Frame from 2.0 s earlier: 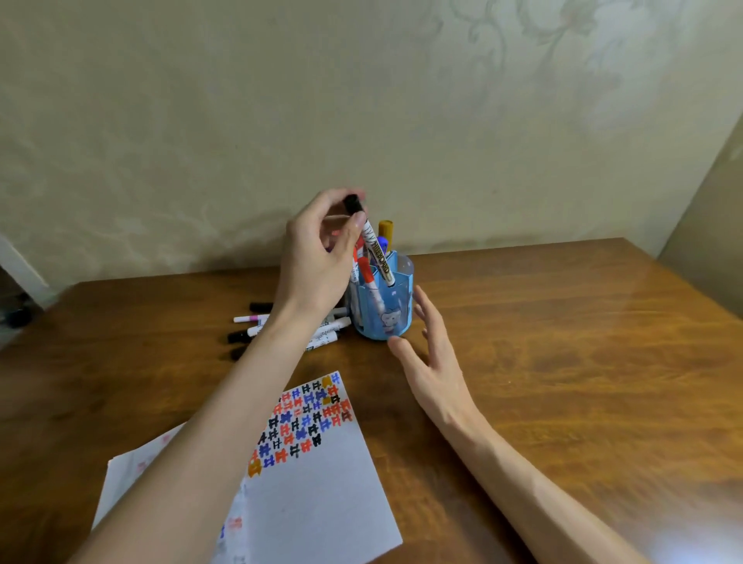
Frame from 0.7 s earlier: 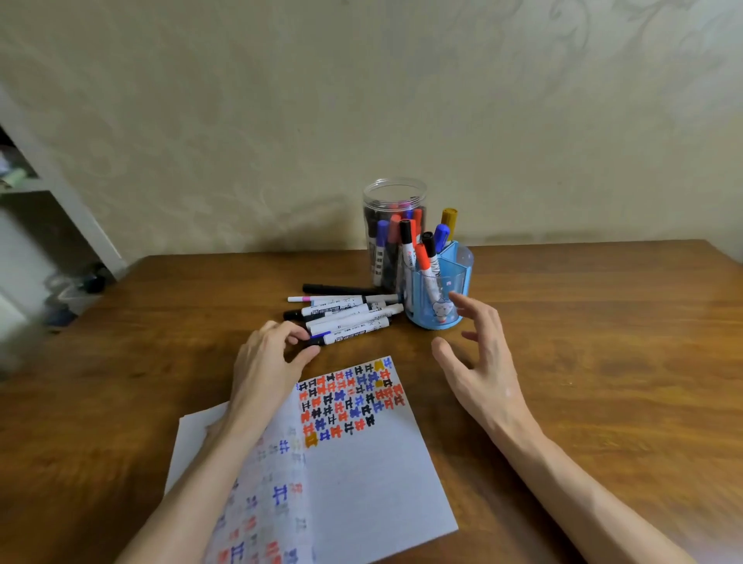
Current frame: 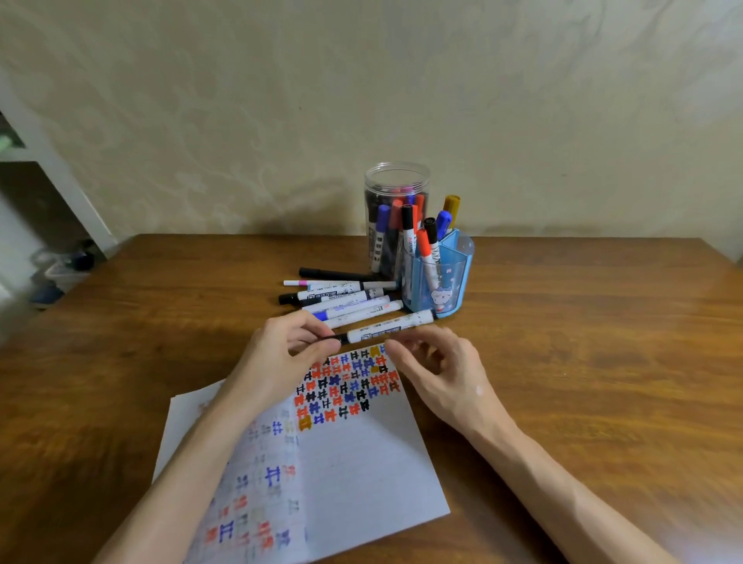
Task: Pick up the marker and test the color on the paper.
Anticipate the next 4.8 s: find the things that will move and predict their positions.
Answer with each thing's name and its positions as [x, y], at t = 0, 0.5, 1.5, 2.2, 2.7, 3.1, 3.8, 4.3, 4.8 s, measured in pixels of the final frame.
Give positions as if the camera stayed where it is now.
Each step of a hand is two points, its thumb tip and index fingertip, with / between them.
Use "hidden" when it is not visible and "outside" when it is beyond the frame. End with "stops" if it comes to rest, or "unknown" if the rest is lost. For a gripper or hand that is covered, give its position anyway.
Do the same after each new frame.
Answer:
white marker with black cap: [383, 329] [402, 347] [475, 311] [433, 348] [420, 355] [417, 357] [420, 356] stops
left hand: [339, 344]/[334, 333] [375, 377]/[373, 365] [325, 359]/[335, 365] [359, 361]/[360, 354] [347, 371]/[348, 363] stops
right hand: [389, 344]/[390, 342] [381, 349]/[375, 357] [449, 304]/[444, 336] [392, 363]/[394, 370] [385, 375]/[390, 383] [382, 378]/[389, 385] [383, 380]/[392, 386] [382, 382]/[387, 390] [387, 375]/[390, 382]

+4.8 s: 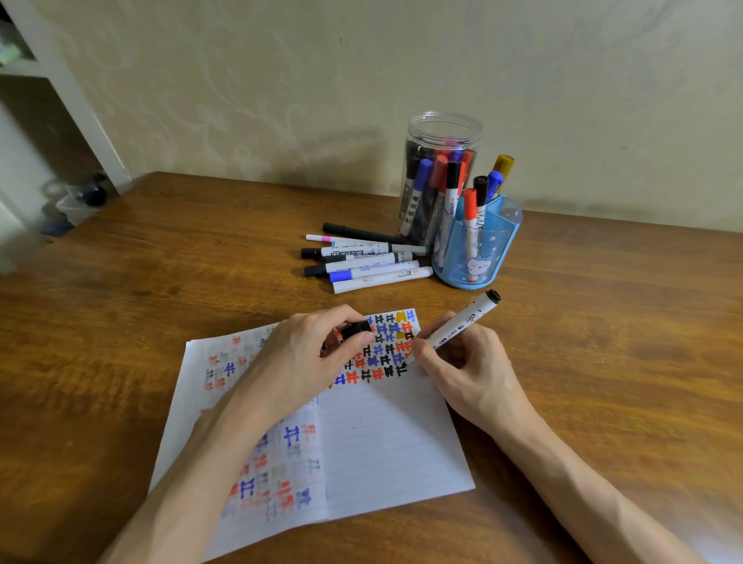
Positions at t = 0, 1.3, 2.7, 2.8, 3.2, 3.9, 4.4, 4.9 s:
white marker with black cap: [456, 324] [438, 328] [429, 322] [421, 319] [426, 261] [479, 178] [492, 197] [498, 232]
left hand: [374, 336]/[372, 323] [378, 353]/[387, 333] [379, 339]/[392, 328] [379, 338]/[387, 323] [433, 211]/[436, 211] [502, 126]/[504, 102] [511, 148]/[515, 122] [495, 193]/[495, 165]
right hand: [415, 342]/[418, 350] [422, 327]/[418, 324] [409, 331]/[403, 321] [429, 315]/[428, 300] [500, 274]/[491, 261] [486, 296]/[537, 236] [493, 299]/[526, 239] [493, 296]/[526, 241]

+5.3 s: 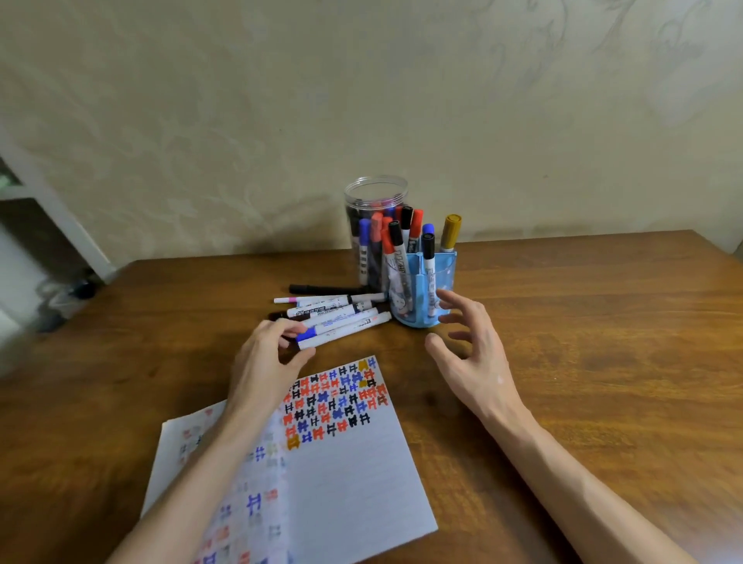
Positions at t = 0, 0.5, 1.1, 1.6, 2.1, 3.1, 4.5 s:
all-white marker: [345, 331] [330, 336] [402, 344] [405, 354] [402, 344] [430, 350] [429, 359]
left hand: [312, 346]/[304, 327] [267, 350]/[264, 338] [336, 393]/[336, 365] [325, 384]/[332, 398] [329, 392]/[334, 407] [311, 389]/[319, 383] [314, 399]/[318, 390]
right hand: [429, 336]/[439, 288] [396, 347]/[387, 333] [349, 356]/[348, 375] [343, 374]/[341, 377] [344, 375]/[336, 376] [357, 381]/[360, 386] [353, 396]/[363, 404]

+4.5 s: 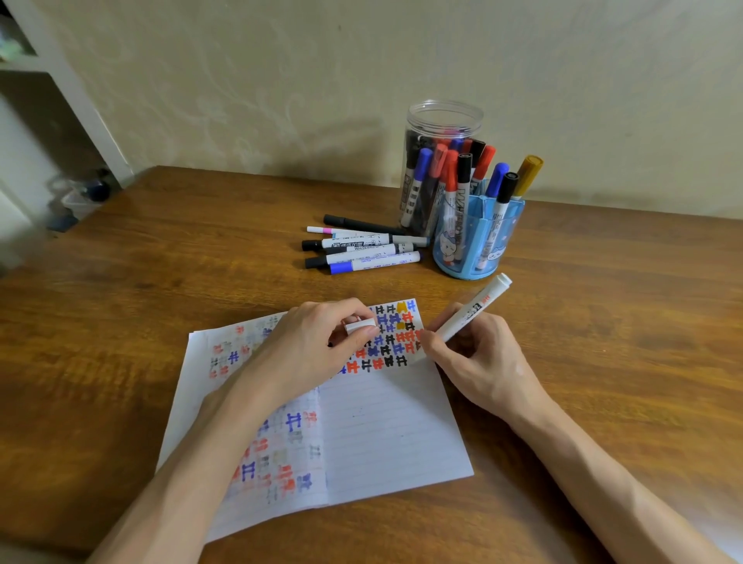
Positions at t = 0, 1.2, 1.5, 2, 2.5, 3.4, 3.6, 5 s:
all-white marker: [464, 316] [472, 305] [441, 314] [451, 311] [423, 301] outside outside hidden
white marker with blue cap: [375, 263] [375, 263] [375, 263] [375, 263] [375, 263] [375, 263] [375, 263] [358, 261]
left hand: [375, 327]/[377, 320] [384, 343]/[385, 320] [381, 340]/[388, 320] [383, 319]/[401, 305] [370, 306]/[377, 293] outside outside [332, 274]/[325, 250]
right hand: [418, 332]/[426, 341] [428, 317]/[431, 311] [422, 320]/[415, 313] [423, 318]/[416, 311] [434, 309]/[431, 288] [113, 398]/[80, 373] [7, 466]/outside [407, 322]/[398, 301]

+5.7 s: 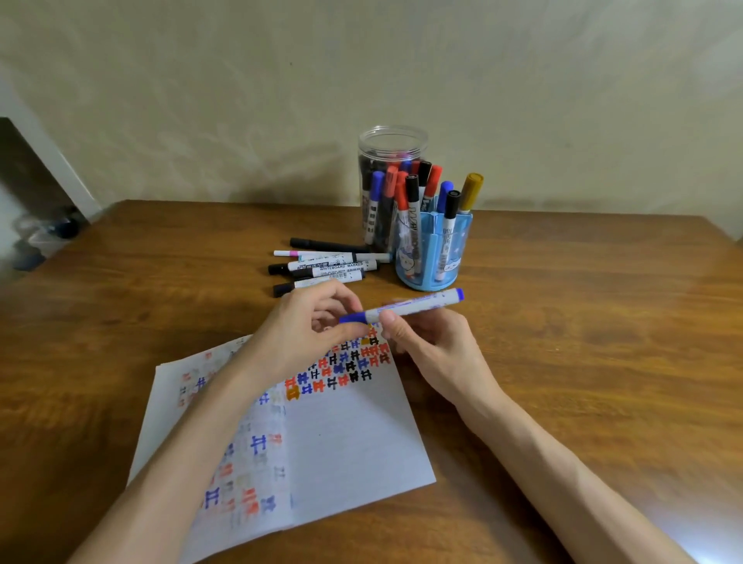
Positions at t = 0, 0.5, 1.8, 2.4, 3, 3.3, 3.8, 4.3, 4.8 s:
white marker with blue cap: [403, 308] [407, 320] [420, 329] [419, 329] [420, 330] [426, 327] [423, 327] [428, 324] [392, 333]
left hand: [366, 326]/[361, 309] [364, 343]/[375, 342] [337, 347]/[346, 326] [336, 347]/[344, 326] [336, 348]/[344, 327] [334, 351]/[344, 328] [336, 351]/[346, 328] [340, 361]/[352, 326] [344, 358]/[345, 339]
right hand: [384, 312]/[379, 316] [381, 319]/[379, 330] [384, 345]/[386, 349] [384, 346]/[387, 351] [383, 349]/[387, 352] [386, 347]/[390, 354] [383, 353]/[390, 358] [392, 330]/[394, 329] [379, 339]/[376, 334]

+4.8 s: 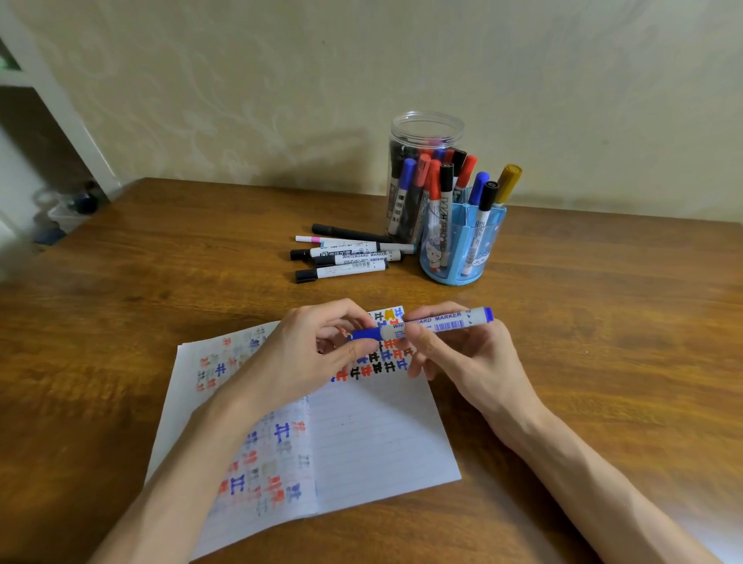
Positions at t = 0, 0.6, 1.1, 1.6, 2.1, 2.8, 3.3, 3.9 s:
white marker with blue cap: [424, 324] [430, 332] [415, 316] [421, 163] [444, 217] stops
white marker with black cap: [340, 271] [340, 271] [340, 271] [340, 271] [340, 271] [355, 270] [445, 300] [512, 295]
left hand: [374, 347]/[375, 328] [377, 343]/[385, 330] [376, 326]/[376, 314] [405, 131]/[406, 114] [455, 185]/[456, 147] [329, 280]/[327, 266] [391, 314]/[396, 296] [349, 321]/[362, 331]
right hand: [414, 330]/[409, 325] [415, 340]/[410, 330] [443, 314]/[450, 302] [460, 292]/[483, 242] [468, 290]/[493, 236] [455, 308]/[470, 259] [419, 297]/[410, 303] [479, 284]/[464, 312]

